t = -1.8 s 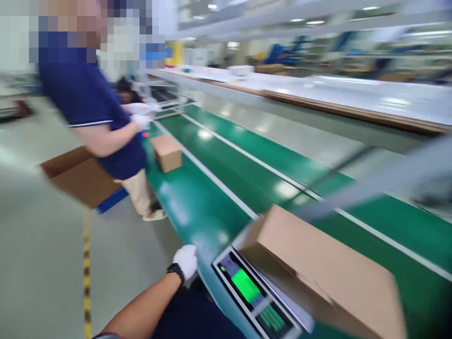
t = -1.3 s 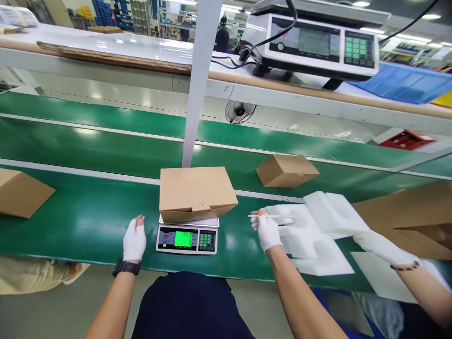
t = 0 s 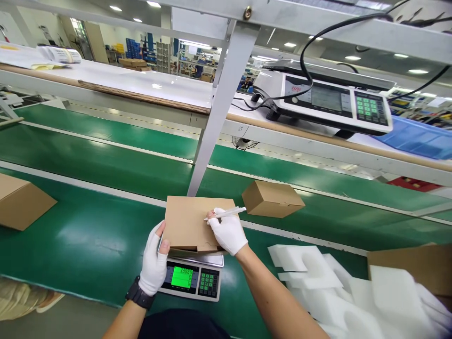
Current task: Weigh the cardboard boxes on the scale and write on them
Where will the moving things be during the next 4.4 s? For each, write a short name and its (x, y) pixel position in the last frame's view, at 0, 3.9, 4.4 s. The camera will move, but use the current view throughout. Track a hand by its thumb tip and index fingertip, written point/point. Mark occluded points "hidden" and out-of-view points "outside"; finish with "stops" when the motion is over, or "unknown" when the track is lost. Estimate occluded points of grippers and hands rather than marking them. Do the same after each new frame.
white pen: (227, 213) hidden (235, 284)
closed brown cardboard box: (198, 224) (67, 216) (67, 216)
closed brown cardboard box: (272, 199) (199, 223) (199, 223)
left hand: (165, 240)/(164, 224) (143, 268)/(145, 266) (141, 275)/(141, 272)
right hand: (210, 213)/(210, 221) (236, 242)/(236, 242) (243, 279)/(238, 275)

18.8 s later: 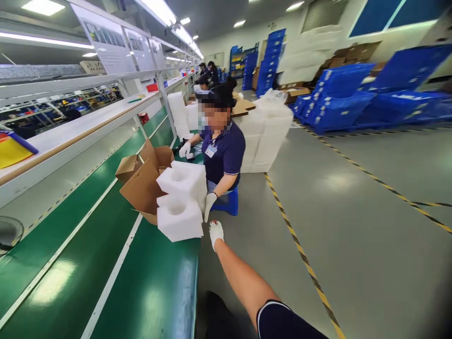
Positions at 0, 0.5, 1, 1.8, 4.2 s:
white pen: hidden hidden hidden (180, 171) (130, 221)
stack of white foam inserts: (181, 202) (181, 202) (181, 202) (174, 200) (170, 187)

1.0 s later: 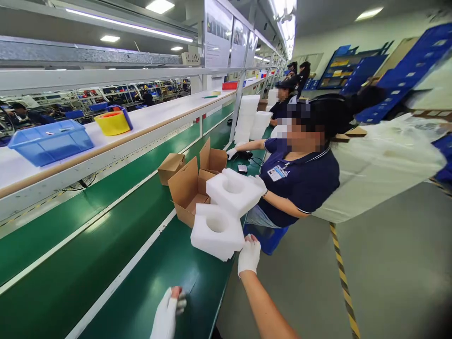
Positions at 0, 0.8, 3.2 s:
white pen: hidden (247, 190) (174, 212)
stack of white foam inserts: (223, 215) (222, 213) (225, 199)
left hand: (179, 281)/(180, 284) (195, 230)/(193, 224) unknown
right hand: (248, 238)/(251, 234) (240, 183)/(239, 175) (177, 209)/(178, 205)

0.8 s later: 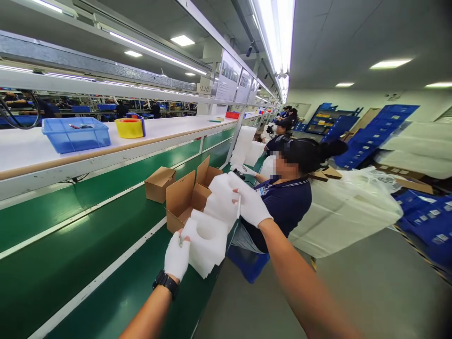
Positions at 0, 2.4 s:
white pen: (239, 206) (166, 219)
stack of white foam inserts: (212, 226) (217, 213)
right hand: (234, 200)/(233, 192) (170, 216)/(172, 212)

